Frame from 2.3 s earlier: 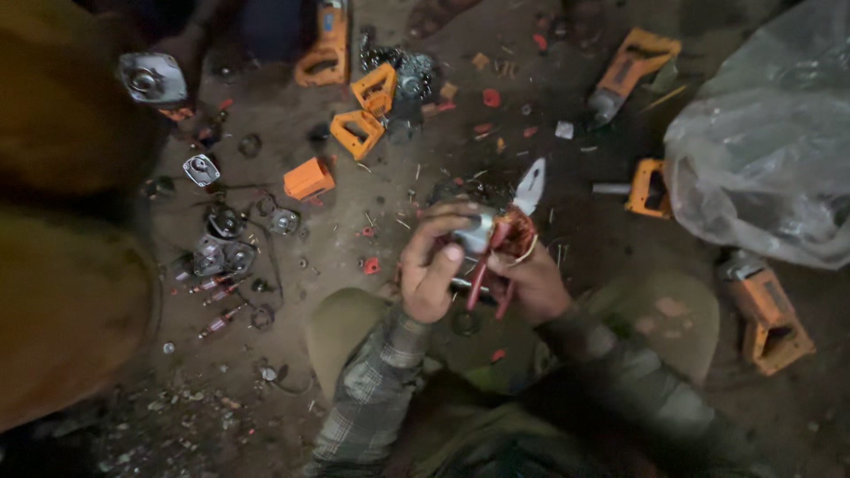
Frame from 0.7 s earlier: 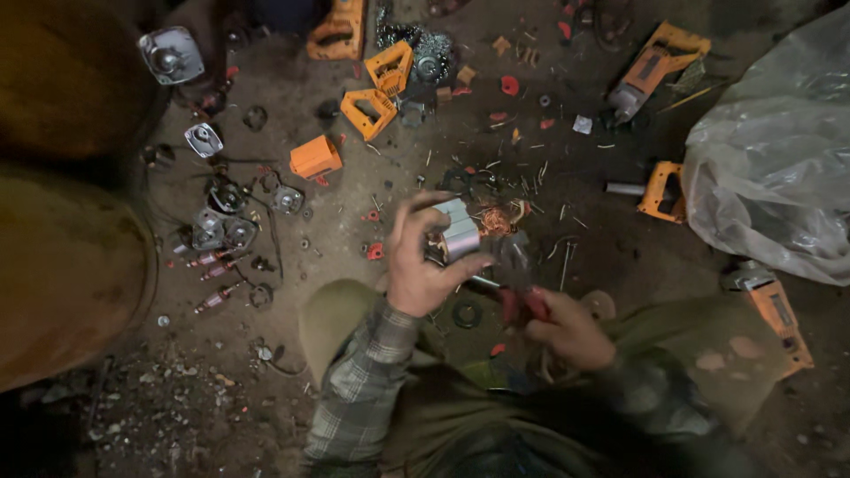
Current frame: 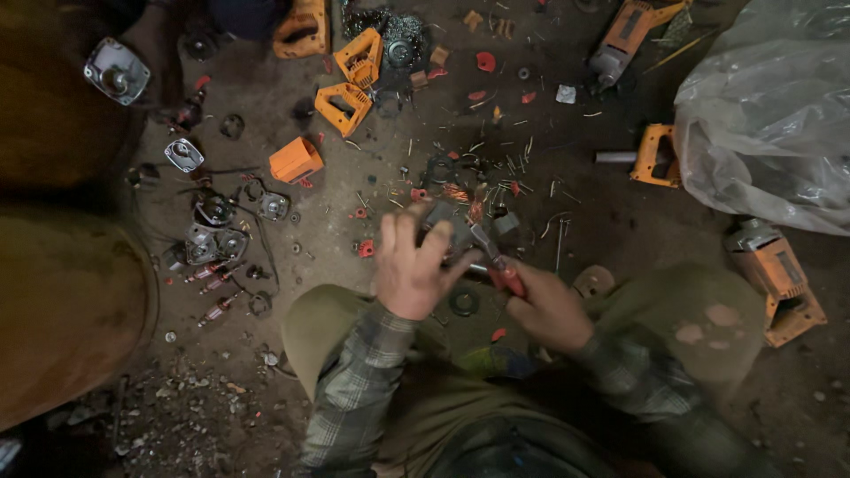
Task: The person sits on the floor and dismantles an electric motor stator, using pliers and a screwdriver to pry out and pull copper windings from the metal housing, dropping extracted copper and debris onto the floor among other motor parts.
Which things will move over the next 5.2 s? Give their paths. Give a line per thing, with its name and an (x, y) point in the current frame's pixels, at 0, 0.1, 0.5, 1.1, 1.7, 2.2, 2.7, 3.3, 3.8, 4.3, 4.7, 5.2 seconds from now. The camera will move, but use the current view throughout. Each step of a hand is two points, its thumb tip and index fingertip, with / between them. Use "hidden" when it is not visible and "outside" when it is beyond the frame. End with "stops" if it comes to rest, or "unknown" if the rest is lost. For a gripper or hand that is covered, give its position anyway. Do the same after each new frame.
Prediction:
silver metal stator housing: (444, 226) (445, 229) (454, 244) (460, 243) (465, 260) (471, 264) (496, 304) (513, 327) (464, 284) (482, 268) (461, 216) (442, 226)
red-handled pliers: (495, 259) (496, 261) (496, 267) (502, 269) (519, 295) (522, 307) (538, 337) (567, 378) (624, 313) (634, 291) (620, 260) (558, 286)
bundle of copper windings: (461, 200) (461, 202) (476, 224) (495, 235) (507, 254) (515, 266) (518, 308) (547, 323) (616, 251) (625, 231) (617, 202) (530, 259)
left hand: (472, 253)/(446, 222) (467, 256)/(449, 224) (472, 272)/(464, 237) (484, 279)/(451, 211) (485, 282)/(481, 237) (486, 283)/(487, 243) (494, 350)/(497, 277) (517, 368)/(520, 292) (479, 317)/(467, 249) (487, 293)/(488, 237) (483, 229)/(453, 193) (523, 256)/(539, 218)
right hand: (511, 302)/(496, 271) (511, 304)/(497, 273) (509, 305)/(498, 283) (493, 304)/(499, 276) (518, 341)/(510, 311) (508, 356)/(510, 325) (551, 356)/(553, 328) (580, 434)/(560, 405) (610, 342)/(598, 320) (604, 324)/(596, 295) (587, 293)/(589, 270) (556, 318)/(538, 292)

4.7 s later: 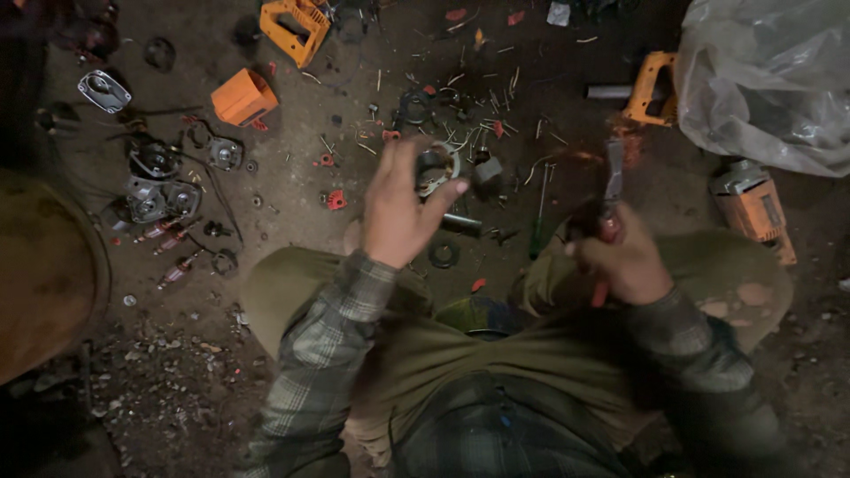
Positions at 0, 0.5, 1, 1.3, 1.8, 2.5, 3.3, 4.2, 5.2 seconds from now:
red-handled pliers: (611, 212) (539, 242) (534, 244) (541, 234) (566, 224) (508, 243) (496, 240) (479, 252) (521, 187)
bundle of copper windings: (614, 146) (519, 213) (508, 218) (518, 208) (558, 212) (464, 193) (493, 133) (143, 151) (150, 124)
left hand: (463, 182)/(428, 139) (508, 214)/(527, 169) (480, 217)/(494, 177) (445, 198)/(463, 179) (397, 188)/(406, 183) (473, 226)/(476, 168) (462, 205)/(464, 140) (104, 180)/(113, 199) (538, 264)/(573, 217)
right hand: (574, 248)/(577, 222) (540, 275)/(522, 248) (539, 265)/(515, 216) (551, 255)/(536, 207) (571, 251)/(545, 222) (539, 268)/(525, 241) (552, 235)/(537, 211) (528, 237)/(524, 211) (510, 224)/(499, 193)

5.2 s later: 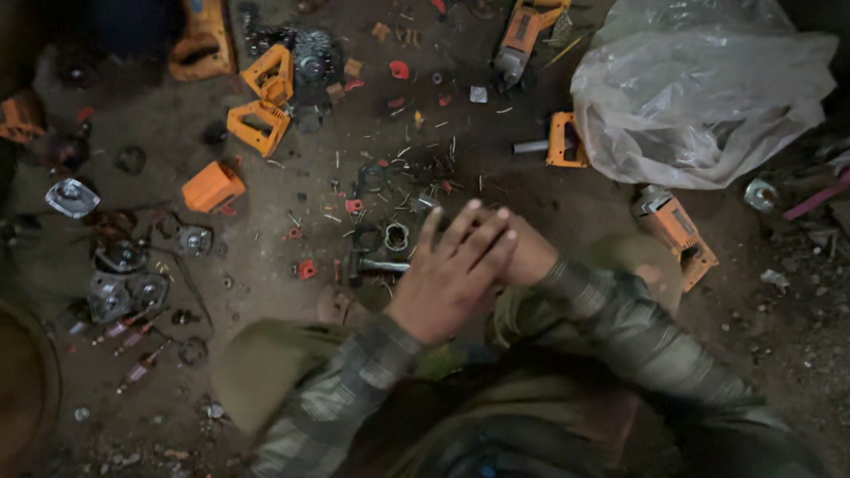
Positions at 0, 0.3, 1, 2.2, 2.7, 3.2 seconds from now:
red-handled pliers: (463, 217) (471, 195) (461, 227) (445, 308) (449, 283) (401, 317)
left hand: (492, 284)/(510, 235) (500, 281)/(510, 251) (466, 260)/(458, 245) (444, 307)/(438, 313) (448, 281)/(446, 276) (602, 353)/(603, 312)
right hand: (463, 257)/(450, 233) (483, 240)/(477, 212) (459, 260)/(457, 239) (635, 272)/(641, 235) (652, 293)/(655, 256) (635, 299)/(639, 285)

